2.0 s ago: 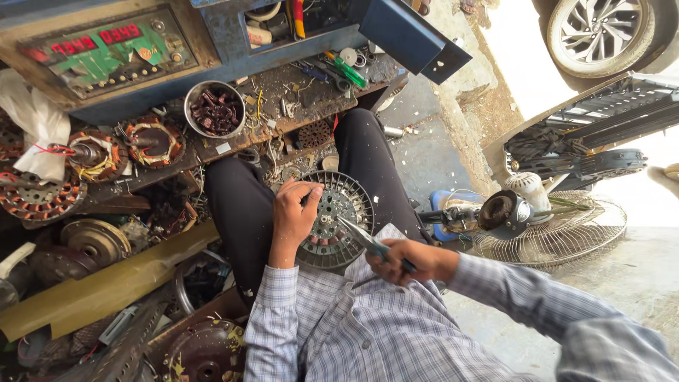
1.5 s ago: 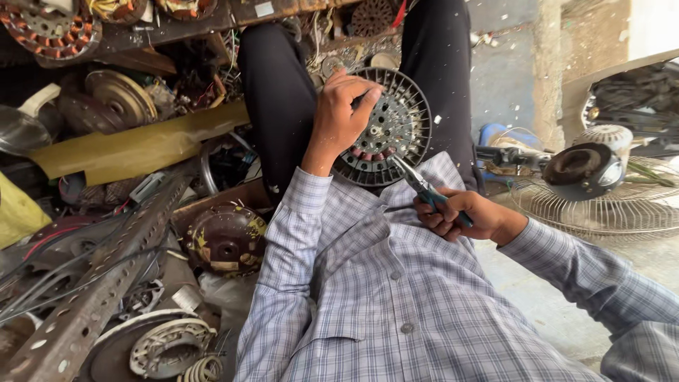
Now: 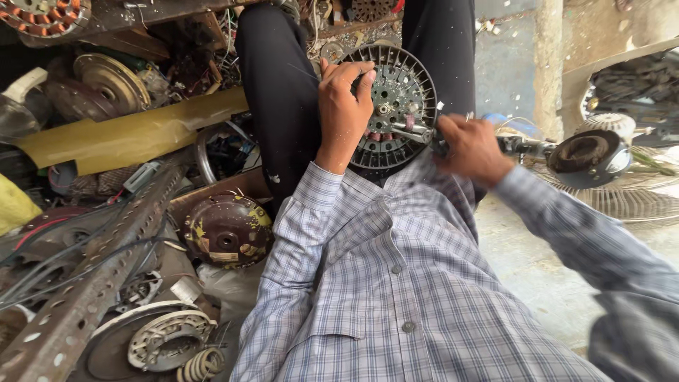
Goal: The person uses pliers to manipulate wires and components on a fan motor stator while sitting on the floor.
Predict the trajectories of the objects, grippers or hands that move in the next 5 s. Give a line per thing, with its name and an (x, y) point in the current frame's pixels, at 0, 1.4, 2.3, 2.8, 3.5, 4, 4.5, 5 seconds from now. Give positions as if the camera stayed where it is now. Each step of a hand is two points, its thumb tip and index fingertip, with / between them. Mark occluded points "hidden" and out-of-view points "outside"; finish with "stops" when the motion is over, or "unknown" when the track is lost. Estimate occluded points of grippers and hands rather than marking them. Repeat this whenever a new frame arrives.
teal-handled long-nose pliers: (426, 136) (423, 153) (495, 119) outside (431, 144) (464, 153) (430, 129) (451, 142)
small copper wire coil: (408, 124) (418, 126) (504, 95) outside hidden hidden hidden hidden
left hand: (373, 72)/(373, 69) (375, 77)/(376, 74) (363, 74)/(363, 74) (367, 78)/(360, 70) (366, 79)/(369, 75) (364, 81)/(370, 76) stops
right hand: (435, 153)/(444, 132) (431, 185)/(425, 171) (475, 178)/(472, 152) (358, 16)/outside (444, 161)/(452, 142) (438, 167)/(455, 154) (442, 159)/(453, 142) (450, 168)/(446, 148)

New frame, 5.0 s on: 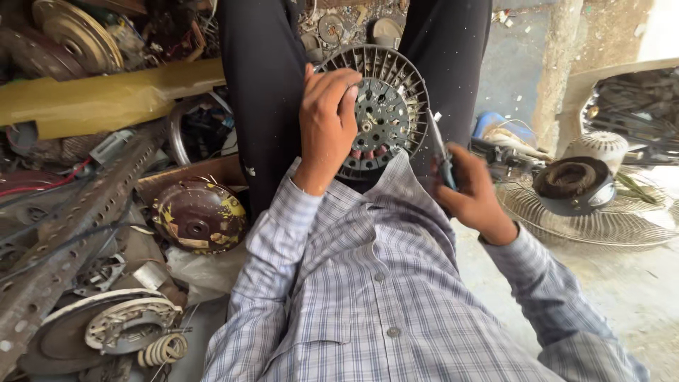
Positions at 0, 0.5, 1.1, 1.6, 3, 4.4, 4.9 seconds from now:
teal-handled long-nose pliers: (442, 157) (435, 168) (444, 146) (441, 140) (430, 115) (458, 132) (450, 119)
small copper wire coil: (381, 151) (381, 151) (394, 140) (390, 141) (394, 134) (398, 135) (399, 132)
left hand: (351, 82)/(358, 75) (353, 100)/(361, 71) (367, 102)/(362, 74) stops
right hand: (437, 185)/(436, 163) (437, 198)/(442, 155) (473, 179)/(488, 150) (491, 163)/(495, 146) (482, 134)/(501, 127) (487, 152)/(496, 121) (506, 120)/(516, 107)

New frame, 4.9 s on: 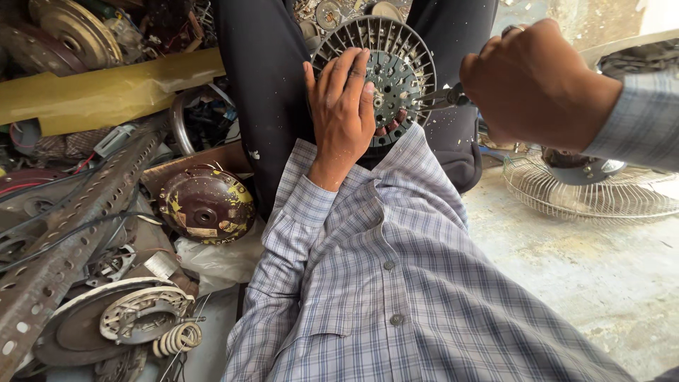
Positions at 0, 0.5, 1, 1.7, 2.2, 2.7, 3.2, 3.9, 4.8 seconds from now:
teal-handled long-nose pliers: (452, 97) (437, 105) (430, 113) (462, 112) (438, 135) (423, 108) (452, 94) (436, 115) (437, 114)
left hand: (369, 83)/(366, 54) (367, 84)/(362, 51) (370, 84)/(362, 52) (369, 83)/(363, 50) (398, 97)/(389, 46) (384, 102)/(393, 18) (390, 104)/(383, 15) (373, 86)/(383, 15) (369, 87)/(383, 17)
right hand: (506, 92)/(515, 78) (500, 117)/(510, 109) (482, 131)/(499, 131) (486, 129)/(503, 124) (456, 162)/(440, 148) (425, 141)/(445, 111) (446, 134)/(467, 103) (451, 142)/(464, 116) (443, 135)/(459, 118)

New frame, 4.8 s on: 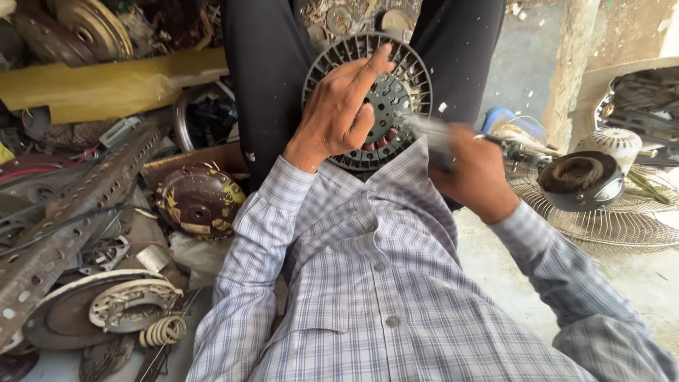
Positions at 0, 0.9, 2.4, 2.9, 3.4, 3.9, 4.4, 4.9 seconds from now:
teal-handled long-nose pliers: (435, 134) (437, 169) outside (425, 172) (396, 172) (342, 11) outside (398, 179)
small copper wire coil: hidden (416, 131) outside hidden hidden hidden hidden hidden
small copper wire coil: (385, 142) (385, 142) (385, 142) (385, 142) (383, 142) outside hidden hidden
left hand: (365, 102)/(382, 35) (377, 88)/(389, 55) (371, 79)/(382, 60) (374, 74)/(387, 57) (378, 78)/(389, 62) (353, 69)/(360, 63) (359, 91)/(367, 62) (363, 88)/(388, 53)
right hand: (438, 156)/(456, 140) (459, 208)/(433, 195) outside (445, 213)/(421, 200) (393, 202)/(388, 186) (362, 66)/(358, 55) (399, 32)/(371, 15) (423, 219)/(400, 208)

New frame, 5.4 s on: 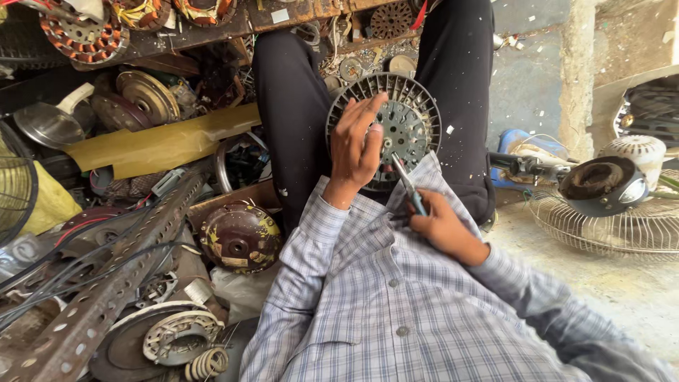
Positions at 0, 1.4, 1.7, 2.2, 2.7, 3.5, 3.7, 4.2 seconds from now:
teal-handled long-nose pliers: (411, 190) (380, 64) (419, 207) (413, 206) (297, 4) outside outside outside
round perforated fan motor stator: (386, 141) (376, 148) (390, 146) (390, 142) (378, 144) (386, 155) stops
small copper wire coil: (386, 169) hidden (394, 173) (410, 181) outside hidden hidden hidden
left hand: (376, 120)/(386, 92) (364, 114)/(375, 100) (396, 106)/(411, 99) (386, 101)/(398, 93) (389, 136)/(384, 103) (325, 26)/outside (324, 19)/outside outside
right hand: (414, 223)/(410, 213) (423, 114)/(402, 112) (449, 241)/(427, 234) (409, 218)/(409, 201) (336, 49)/(326, 45) outside outside (406, 15)/(407, 3)

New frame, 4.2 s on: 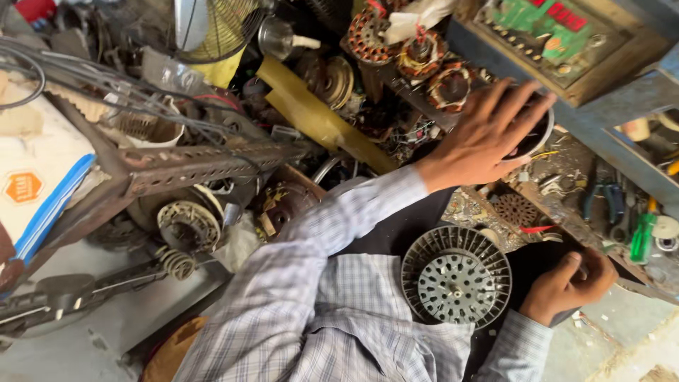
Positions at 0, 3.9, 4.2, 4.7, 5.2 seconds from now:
round perforated fan motor stator: (456, 289) (456, 289) (456, 289) (486, 313) (478, 307)
left hand: (527, 162)/(545, 95) (290, 29)/(280, 21) (428, 172)/(429, 153) (454, 343)/(534, 299) (465, 349)/(539, 316)
right hand: (575, 259)/(586, 255) (584, 245)/(585, 236) (527, 295)/(550, 280) (504, 341)/(535, 335) (502, 352)/(542, 341)

